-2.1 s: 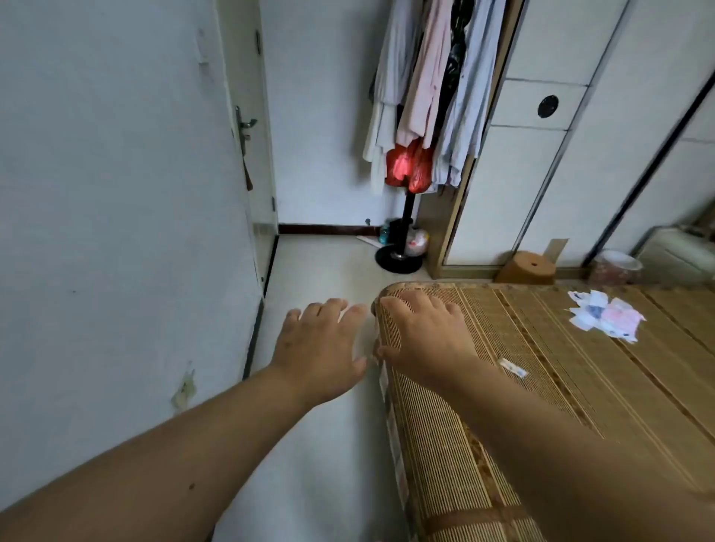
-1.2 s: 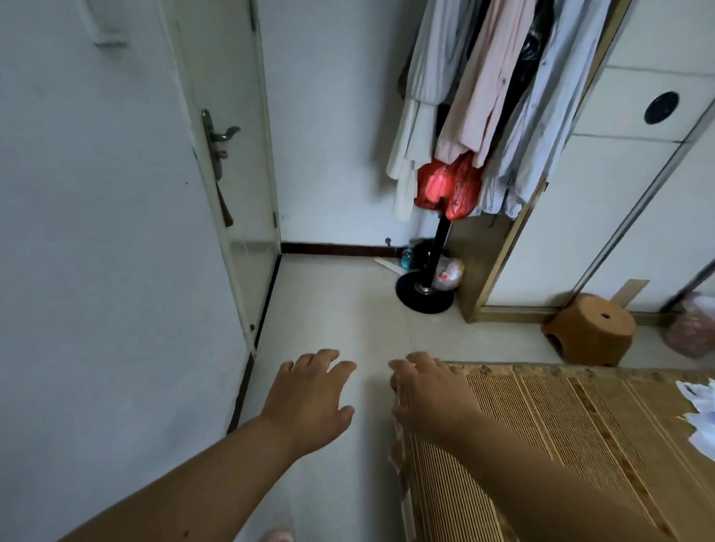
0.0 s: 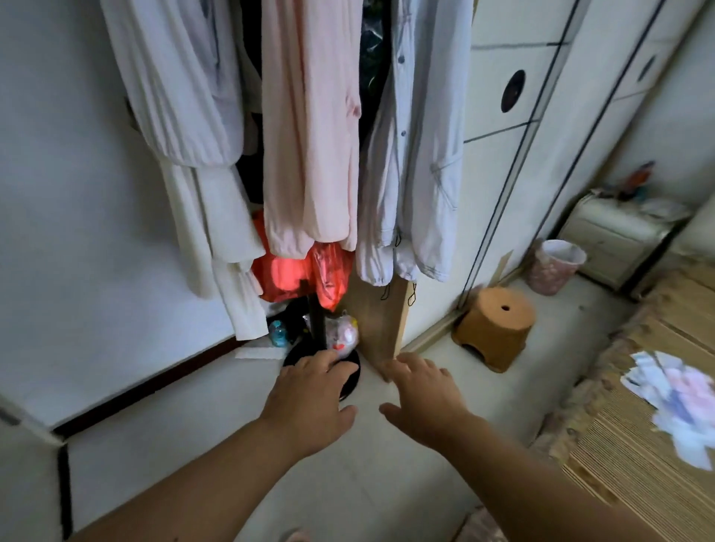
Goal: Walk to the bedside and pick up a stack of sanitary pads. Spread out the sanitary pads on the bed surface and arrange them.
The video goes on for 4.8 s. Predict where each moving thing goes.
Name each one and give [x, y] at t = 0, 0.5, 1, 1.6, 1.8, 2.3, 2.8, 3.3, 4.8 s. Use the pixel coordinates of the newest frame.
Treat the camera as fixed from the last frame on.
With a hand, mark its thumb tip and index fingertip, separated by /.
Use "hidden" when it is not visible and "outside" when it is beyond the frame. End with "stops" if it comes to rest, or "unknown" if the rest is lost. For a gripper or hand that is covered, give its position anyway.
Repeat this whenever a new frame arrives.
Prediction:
left hand: [357, 401]/[356, 355] [439, 324]/[452, 301] [592, 278]/[604, 266] [700, 255]/outside [712, 271]/outside outside outside outside [661, 331]/[690, 339]
right hand: [377, 403]/[378, 357] [456, 328]/[474, 301] [611, 288]/[625, 276] [710, 270]/outside outside outside outside outside [667, 342]/[698, 349]

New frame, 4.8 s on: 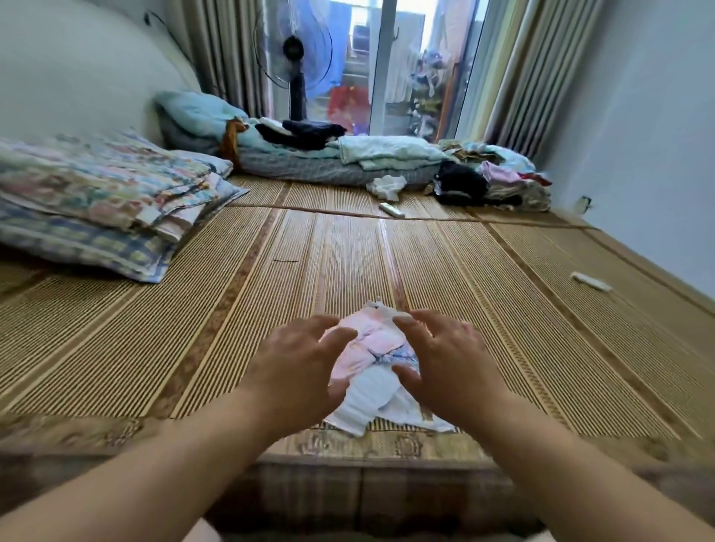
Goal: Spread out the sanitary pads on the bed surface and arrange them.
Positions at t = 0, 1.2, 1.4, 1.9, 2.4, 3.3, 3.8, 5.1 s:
pink and white pad: [369, 393] [357, 388] [348, 358] [335, 357] [326, 337] [385, 385] stops
left hand: [352, 379]/[354, 326] [357, 380]/[348, 387] [338, 344]/[337, 354] [293, 305]/[300, 312] [301, 300]/[304, 308] [316, 381]/[319, 377] [323, 379]/[303, 374] [363, 365]/[354, 355]
right hand: [390, 362]/[393, 309] [366, 396]/[355, 374] [371, 379]/[363, 363] [399, 322]/[397, 326] [362, 359]/[359, 370] [456, 372]/[450, 372] [457, 365]/[473, 361] [401, 365]/[396, 376]

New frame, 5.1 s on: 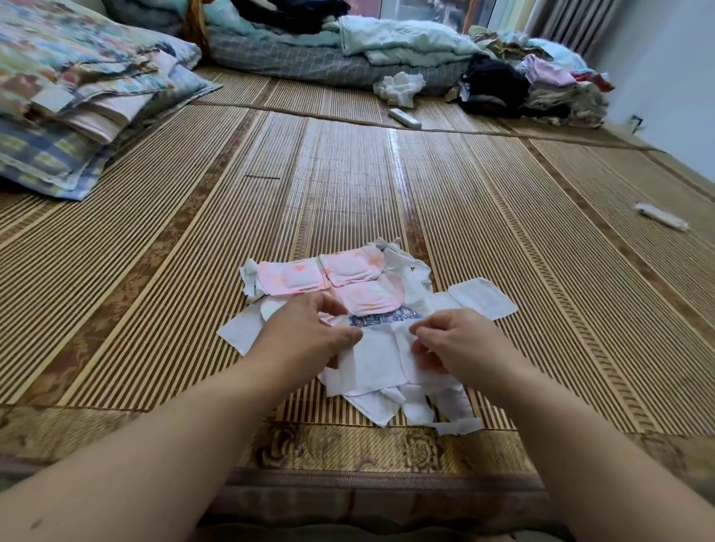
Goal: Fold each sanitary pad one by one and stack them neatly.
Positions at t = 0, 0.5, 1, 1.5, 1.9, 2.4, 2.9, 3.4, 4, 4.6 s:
pink and white pad: [391, 355] [391, 357] [399, 357] [399, 355] [403, 345] [370, 335] [417, 315] [572, 363] [574, 369] [574, 369]
left hand: [360, 326]/[348, 311] [357, 326]/[361, 317] [341, 353]/[315, 364] [348, 345]/[338, 318] [357, 319]/[358, 330] [362, 322]/[365, 324] [371, 315]/[379, 317] [398, 350]/[400, 354] [356, 334]/[360, 335] [273, 301]/[272, 280]
right hand: [415, 326]/[407, 341] [410, 343]/[409, 322] [450, 352]/[468, 361] [442, 352]/[464, 356] [436, 303]/[441, 324] [358, 331]/[366, 337] [438, 301]/[419, 306] [564, 344]/[583, 319] [372, 363]/[375, 326] [263, 294]/[273, 280]

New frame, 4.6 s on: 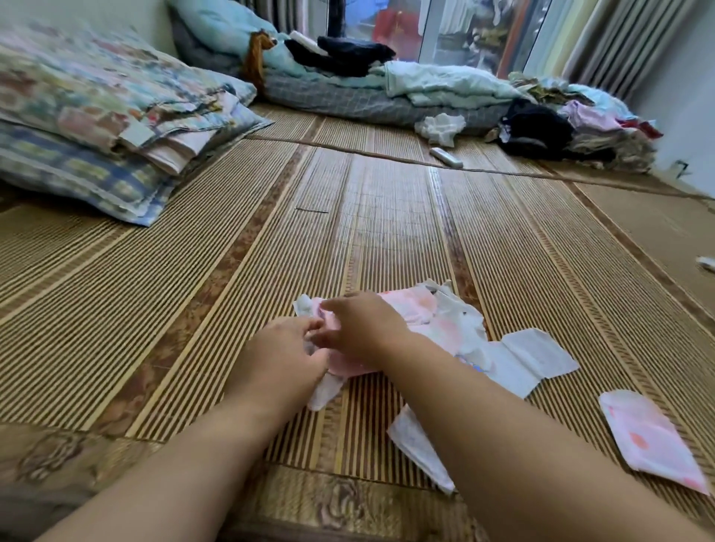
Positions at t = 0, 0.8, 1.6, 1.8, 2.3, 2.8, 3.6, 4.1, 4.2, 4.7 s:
pink and white pad: [363, 307] [364, 312] [429, 387] [441, 393] [452, 396] [444, 400] [440, 394] [444, 396] stops
left hand: [328, 341]/[327, 318] [338, 283]/[349, 304] [338, 355]/[352, 365] [349, 378]/[360, 392] [354, 343]/[352, 368] [363, 348]/[365, 372] [423, 388]/[431, 385] [388, 379]/[355, 389] [384, 388]/[355, 395] [386, 389]/[369, 394]
right hand: [313, 330]/[322, 315] [366, 352]/[373, 348] [558, 376]/[548, 364] [563, 393]/[567, 391] [522, 359]/[530, 367] [468, 384]/[453, 378] [447, 388]/[463, 374] [520, 363]/[526, 360] [506, 394]/[528, 402] [508, 416]/[515, 428]

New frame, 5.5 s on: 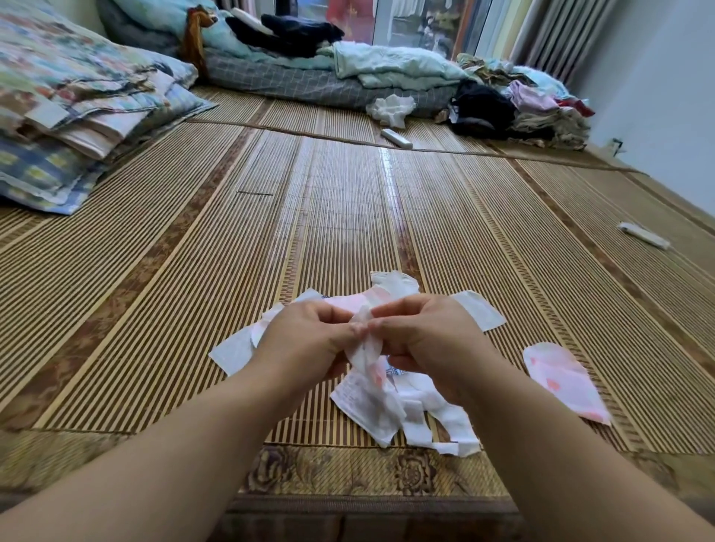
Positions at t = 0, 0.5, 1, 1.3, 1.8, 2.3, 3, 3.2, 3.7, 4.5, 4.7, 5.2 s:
pink and white pad: [366, 344] [366, 358] [530, 303] [567, 367] [569, 382] stops
pink and white pad: [341, 302] [341, 302] [341, 302] [341, 302] [341, 302] [341, 302] [282, 305] [267, 304] [279, 302] [326, 313] [373, 341] [399, 360]
left hand: [364, 327]/[369, 332] [351, 333]/[362, 338] [356, 313]/[362, 305] [365, 326]/[374, 325] [371, 333]/[381, 333] [316, 339]/[303, 306] [288, 338]/[275, 287] [281, 297]/[281, 276] [284, 288]/[304, 296] [272, 323]/[295, 335] [279, 391]/[307, 355] [284, 351]/[285, 364]
right hand: [365, 326]/[364, 320] [363, 340]/[349, 326] [529, 293]/[523, 292] [565, 361]/[569, 357] [560, 376]/[565, 363] [421, 317]/[422, 292] [311, 302]/[313, 308] [312, 291]/[313, 298] [302, 301]/[307, 298] [454, 257]/[442, 266] [485, 262]/[467, 270] [492, 332]/[497, 330]

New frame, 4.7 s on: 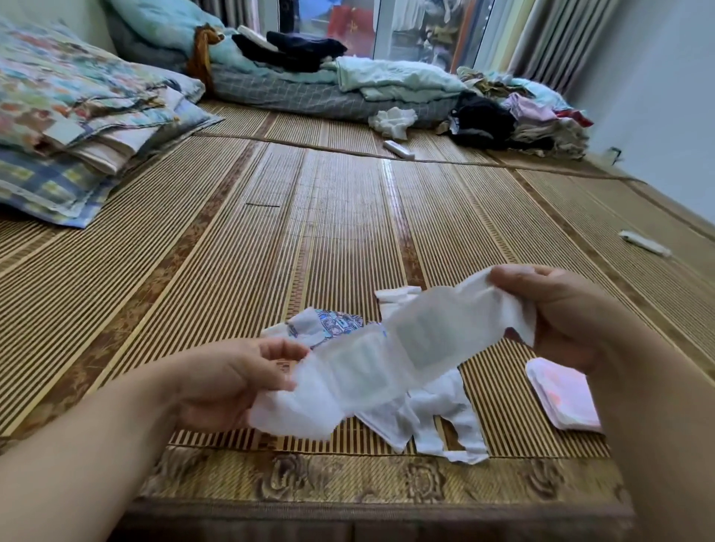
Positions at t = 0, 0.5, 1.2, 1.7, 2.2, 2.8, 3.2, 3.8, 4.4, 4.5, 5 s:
pink and white pad: [391, 352] [408, 369] [415, 376] [412, 375] [408, 376] [415, 376] [417, 377] [418, 352] [400, 363] [409, 353] [587, 386]
left hand: [294, 400]/[319, 364] [297, 361]/[297, 374] [336, 392]/[313, 397] [309, 355]/[304, 335] [357, 353]/[352, 332] [376, 337]/[372, 323] [353, 376]/[338, 380] [400, 333]/[396, 336] [389, 325]/[390, 323] [385, 324]/[385, 322] [393, 343]/[393, 346]
right hand: [494, 273]/[475, 281] [499, 342]/[504, 339] [492, 331]/[500, 334] [442, 339]/[448, 345] [421, 362]/[420, 361] [454, 366]/[463, 359] [448, 383]/[471, 387] [410, 329]/[414, 328] [398, 349]/[390, 359] [417, 338]/[401, 339] [582, 367]/[569, 359]

